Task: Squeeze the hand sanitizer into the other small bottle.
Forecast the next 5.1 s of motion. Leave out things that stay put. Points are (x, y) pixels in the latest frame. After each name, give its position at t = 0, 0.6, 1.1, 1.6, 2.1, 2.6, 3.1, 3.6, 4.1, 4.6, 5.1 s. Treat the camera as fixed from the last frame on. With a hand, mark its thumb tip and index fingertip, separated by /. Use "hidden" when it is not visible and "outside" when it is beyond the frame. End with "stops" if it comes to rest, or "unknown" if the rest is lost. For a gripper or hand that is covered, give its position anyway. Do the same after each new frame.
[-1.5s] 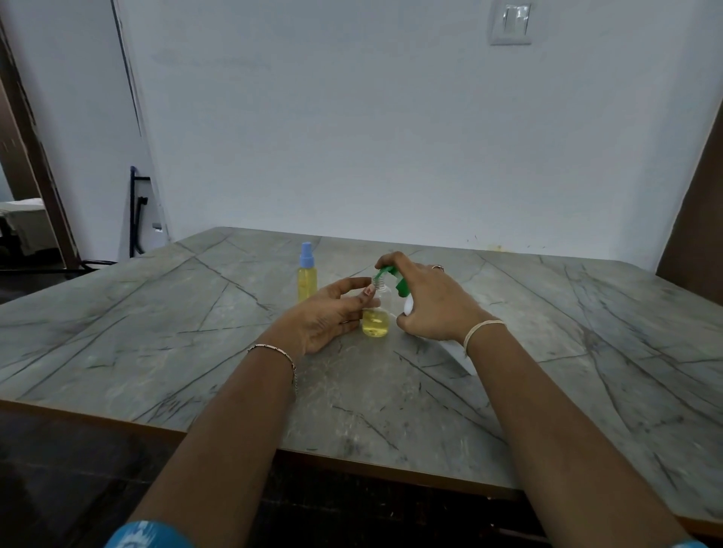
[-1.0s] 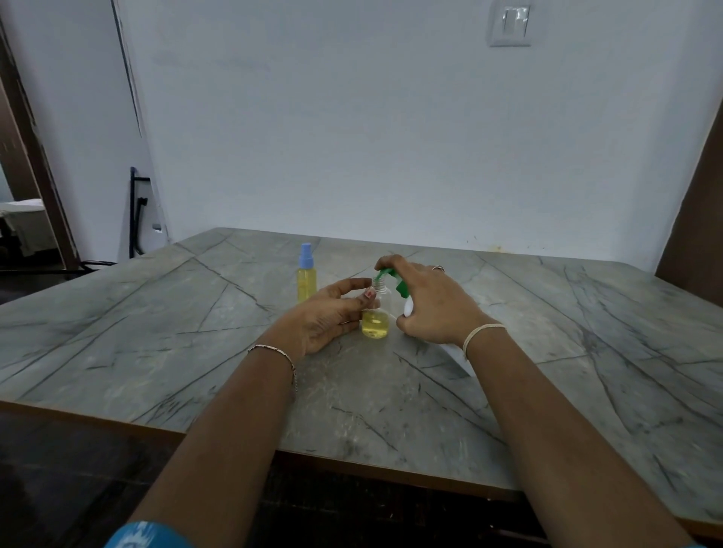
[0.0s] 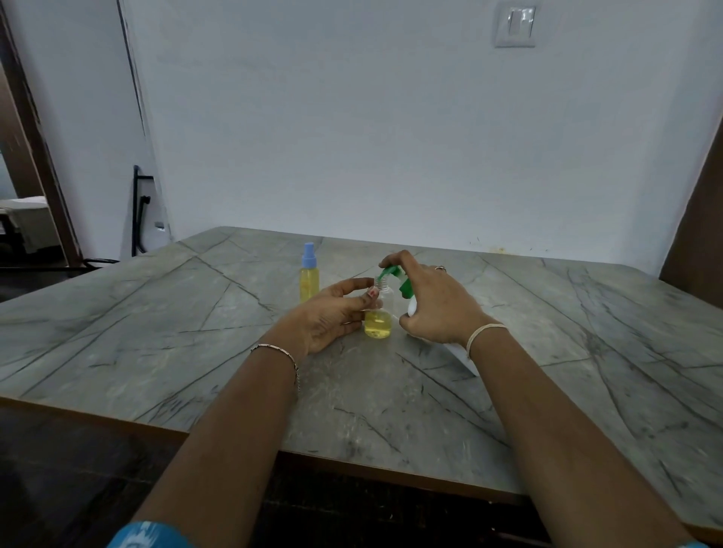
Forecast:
right hand: (399, 320)/(385, 267) (400, 320)/(384, 266) (401, 317)/(386, 260) (400, 316)/(386, 263) (399, 316)/(386, 267) (386, 313)/(372, 264) stops

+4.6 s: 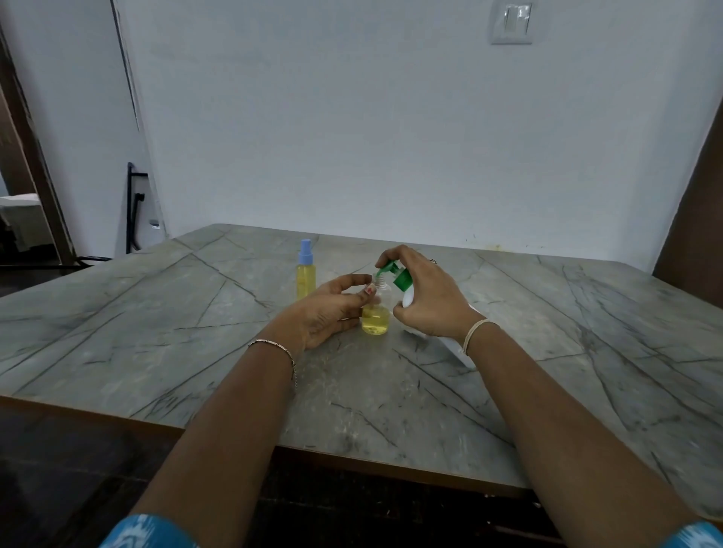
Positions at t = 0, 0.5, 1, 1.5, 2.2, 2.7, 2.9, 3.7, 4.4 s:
right hand: (390, 310)/(379, 265) (386, 309)/(376, 261) (390, 309)/(380, 265) (393, 305)/(384, 267) (391, 307)/(382, 266) (389, 308)/(382, 268) (388, 310)/(380, 263) (401, 321)/(379, 245) (403, 314)/(379, 246)

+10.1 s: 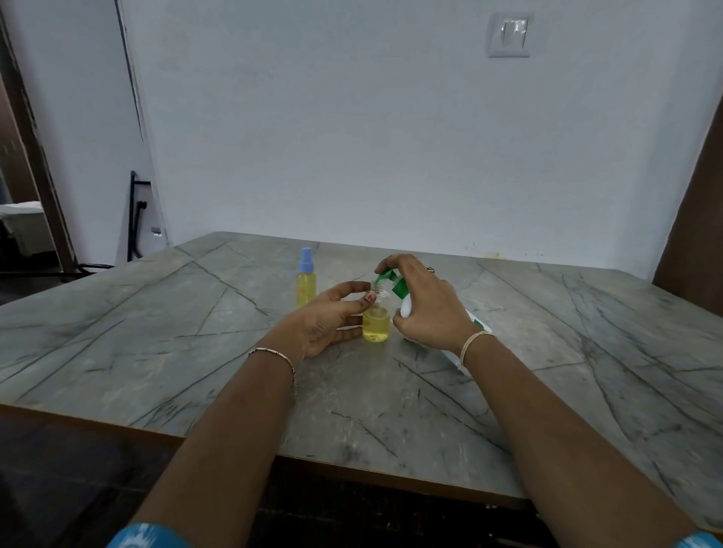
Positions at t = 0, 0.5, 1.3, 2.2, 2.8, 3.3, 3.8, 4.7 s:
left hand: (376, 298)/(376, 288) (375, 296)/(375, 288) (376, 297)/(377, 288) (376, 297)/(377, 287) (376, 298)/(378, 288) (387, 332)/(380, 287) (391, 339)/(378, 284) (388, 340)/(376, 286)
right hand: (391, 316)/(380, 272) (389, 317)/(378, 271) (383, 317)/(391, 261) (409, 319)/(377, 250) (410, 318)/(382, 260) (408, 314)/(384, 267) (411, 317)/(381, 258) (411, 314)/(384, 266)

